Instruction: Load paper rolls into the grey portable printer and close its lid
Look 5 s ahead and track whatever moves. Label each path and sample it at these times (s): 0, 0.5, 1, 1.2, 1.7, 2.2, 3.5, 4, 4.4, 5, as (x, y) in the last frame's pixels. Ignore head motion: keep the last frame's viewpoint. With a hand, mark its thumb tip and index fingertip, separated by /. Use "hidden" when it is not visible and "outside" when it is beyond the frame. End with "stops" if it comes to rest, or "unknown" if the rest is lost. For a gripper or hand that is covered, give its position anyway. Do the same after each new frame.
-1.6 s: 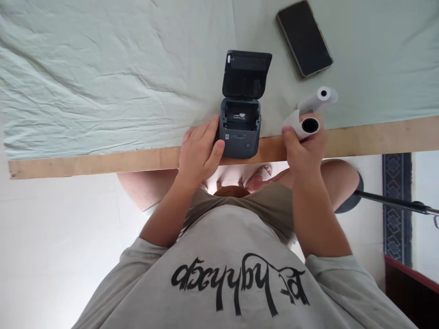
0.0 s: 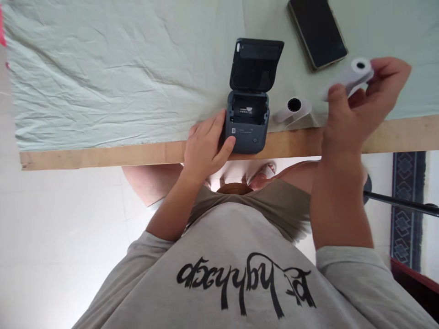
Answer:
white paper roll with narrow core: (351, 77) (250, 99) (244, 117) (244, 119) (247, 130) stops
left hand: (235, 137)/(227, 110) (236, 136)/(226, 111) (234, 126)/(227, 112) (236, 133)/(227, 112) (233, 135)/(226, 112) (235, 133)/(229, 109) (248, 158)/(227, 110) stops
right hand: (327, 97)/(357, 67) (253, 105)/(244, 93) (248, 130)/(244, 136) (249, 129)/(248, 136) (282, 102)/(291, 69) (269, 131)/(264, 106) (265, 143)/(266, 112) (268, 147)/(261, 118) (267, 141)/(263, 122) (267, 140)/(261, 120)

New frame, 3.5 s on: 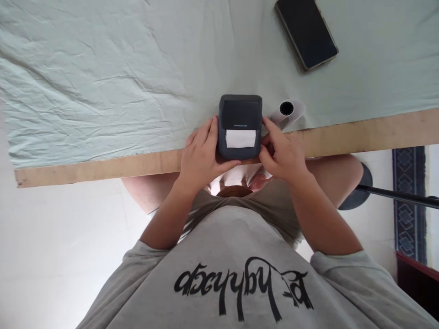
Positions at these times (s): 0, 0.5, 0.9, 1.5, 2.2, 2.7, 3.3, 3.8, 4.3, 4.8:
white paper roll with narrow core: (241, 138) (241, 138) (241, 138) (241, 138) (241, 138) (241, 138) (240, 129) (354, 78) (341, 117) (325, 106)
left hand: (244, 165)/(221, 117) (245, 164)/(225, 122) (246, 164)/(222, 119) (245, 165)/(223, 120) (232, 148)/(220, 121) (233, 150)/(219, 122) (232, 149)/(220, 121) (225, 149)/(221, 121) (227, 149)/(222, 121) (232, 149)/(220, 122)
right hand: (261, 148)/(260, 117) (264, 152)/(256, 124) (263, 146)/(258, 127) (263, 144)/(257, 124) (258, 138)/(254, 110) (265, 104)/(260, 85) (249, 127)/(239, 119) (342, 88)/(312, 75) (319, 118)/(328, 124) (317, 119)/(343, 86)

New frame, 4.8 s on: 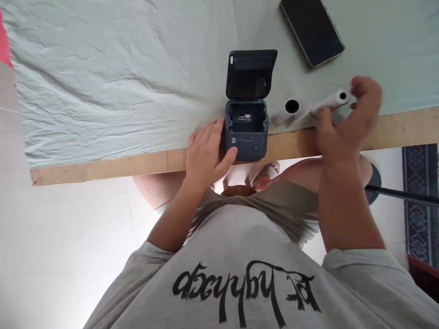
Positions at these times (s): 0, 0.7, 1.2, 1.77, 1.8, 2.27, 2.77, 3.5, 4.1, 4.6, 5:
thin paper roll with wide black core: (288, 111) (289, 114) (279, 121) (252, 109) (250, 109) (246, 121) (246, 141) stops
white paper roll with narrow core: (331, 102) (338, 97) stops
left hand: (237, 147)/(225, 121) (240, 149)/(224, 120) (239, 149)/(223, 120) (240, 150)/(225, 120) (240, 150)/(225, 120) (235, 147)/(226, 121) (238, 144)/(226, 121) (227, 142)/(225, 113) (231, 146)/(234, 122) (246, 157)/(227, 119) (250, 163)/(225, 118)
right hand: (323, 116)/(350, 82) (278, 125)/(288, 95) (278, 128)/(278, 104) (252, 121)/(249, 112) (251, 120)/(248, 113) (256, 128)/(252, 132) (276, 118)/(279, 87) (263, 122)/(263, 96) (252, 124)/(246, 102) (268, 121)/(267, 96) (265, 120)/(263, 98)

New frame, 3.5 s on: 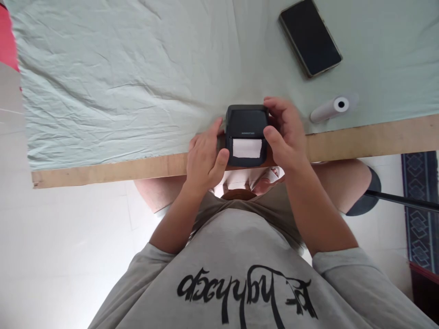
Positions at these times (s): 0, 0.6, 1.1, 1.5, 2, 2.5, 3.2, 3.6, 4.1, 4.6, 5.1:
thin paper roll with wide black core: (247, 148) (247, 148) (247, 148) (247, 148) (247, 148) (247, 148) (247, 148) (247, 148) (249, 133) (306, 100) (284, 105)
left hand: (227, 149)/(226, 120) (232, 152)/(235, 129) (247, 163)/(227, 125) (251, 169)/(226, 124) (247, 168)/(228, 124) (241, 152)/(227, 125) (239, 154)/(227, 127) (240, 154)/(226, 126) (232, 157)/(228, 126) (236, 155)/(228, 126) (240, 157)/(227, 125)
right hand: (263, 129)/(263, 105) (252, 131)/(246, 109) (268, 128)/(267, 105) (265, 128)/(263, 106) (263, 134)/(263, 105) (257, 141)/(262, 106) (275, 103)/(278, 111) (248, 120)/(249, 122) (251, 135)/(243, 122) (287, 100)/(296, 103) (278, 121)/(287, 90)

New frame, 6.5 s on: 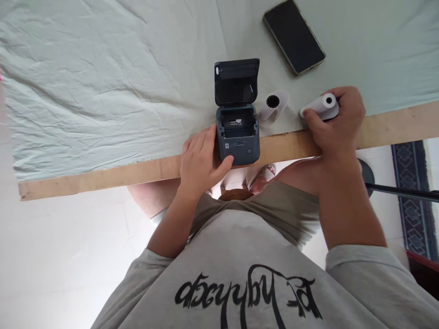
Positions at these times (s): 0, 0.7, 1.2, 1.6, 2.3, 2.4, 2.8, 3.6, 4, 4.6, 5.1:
white paper roll with narrow core: (320, 107) (292, 114) (232, 116) (230, 124) (238, 134) (237, 136) (239, 143) (239, 137) stops
left hand: (233, 155)/(218, 126) (233, 156)/(219, 126) (232, 156)/(218, 126) (233, 156)/(218, 127) (212, 84)/(207, 68) (220, 72)/(216, 60) (232, 89)/(224, 104) (235, 124)/(230, 104) (235, 126)/(230, 103) (242, 165)/(222, 122) (244, 167)/(220, 123)
right hand: (305, 114)/(320, 101) (286, 126)/(297, 105) (245, 120)/(237, 118) (242, 122)/(243, 131) (250, 145)/(244, 152) (250, 147)/(244, 155) (249, 151)/(242, 160) (245, 127)/(269, 138) (244, 131)/(270, 135) (248, 143)/(264, 144) (250, 144)/(263, 144)

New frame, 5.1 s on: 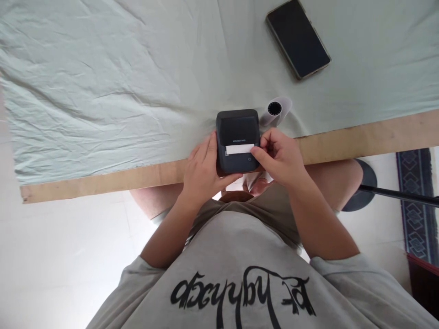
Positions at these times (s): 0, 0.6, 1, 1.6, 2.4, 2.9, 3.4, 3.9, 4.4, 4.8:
white paper roll with narrow core: (239, 149) (239, 149) (239, 149) (239, 149) (239, 149) (239, 149) (239, 149) (239, 149) (239, 149) (237, 133)
right hand: (251, 151)/(264, 152) (252, 149)/(264, 151) (250, 148)/(262, 151) (248, 156)/(267, 156) (251, 143)/(267, 150) (246, 148)/(266, 149) (245, 148)/(265, 149) (252, 142)/(266, 150) (261, 112)/(272, 111) (247, 131)/(239, 125)

